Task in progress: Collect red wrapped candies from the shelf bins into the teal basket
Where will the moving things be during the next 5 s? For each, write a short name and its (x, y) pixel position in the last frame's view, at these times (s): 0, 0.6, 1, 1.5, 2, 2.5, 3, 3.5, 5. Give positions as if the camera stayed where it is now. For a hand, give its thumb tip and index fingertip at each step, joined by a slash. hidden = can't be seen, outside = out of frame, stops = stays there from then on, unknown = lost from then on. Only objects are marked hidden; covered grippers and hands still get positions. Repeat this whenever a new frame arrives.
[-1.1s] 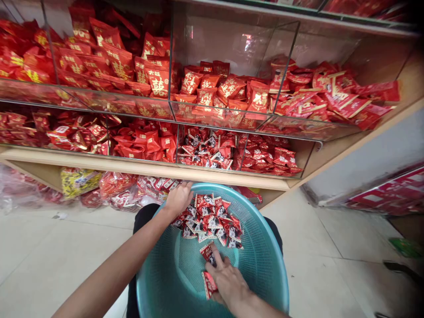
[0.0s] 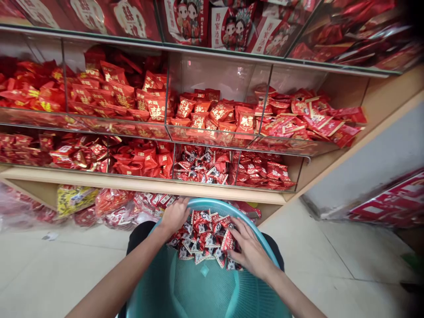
teal plastic basket: (207, 272) (209, 241) (214, 240) (211, 252) (214, 276) (216, 280) (215, 278) (209, 255) (213, 250)
red candy packet with gold edges: hidden hidden (310, 104) (280, 133) (187, 273) (182, 284) (178, 273) stops
right hand: (231, 251)/(225, 230) (226, 215)/(228, 198) (301, 102)/(304, 124) (309, 119)/(304, 134) (197, 269)/(204, 273) (186, 299)/(186, 300) (179, 287)/(182, 303) (292, 152)/(289, 151) (300, 106)/(309, 105)

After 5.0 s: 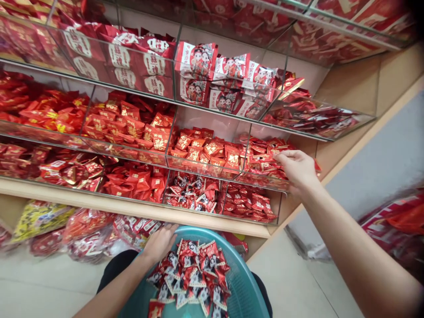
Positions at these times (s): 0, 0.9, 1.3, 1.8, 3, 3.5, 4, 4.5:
teal plastic basket: (195, 290) outside (192, 315) (193, 295) (193, 286) (197, 310) outside outside
red candy packet with gold edges: (272, 161) outside outside stops
red candy packet with gold edges: hidden hidden hidden hidden (272, 160) (252, 208) outside outside
left hand: (176, 233)/(180, 226) (176, 236)/(180, 227) (176, 235)/(179, 227) (176, 234)/(180, 227) (153, 257)/(171, 239) (157, 252)/(172, 231) (161, 249)/(176, 230) (177, 239)/(190, 226)
right hand: (274, 154)/(280, 154) (181, 300)/(180, 301) (172, 301)/(167, 298) (270, 171)/(273, 163) (264, 160)/(270, 152) (269, 214)/(270, 199) (197, 306)/(189, 298) (164, 291)/(150, 294)

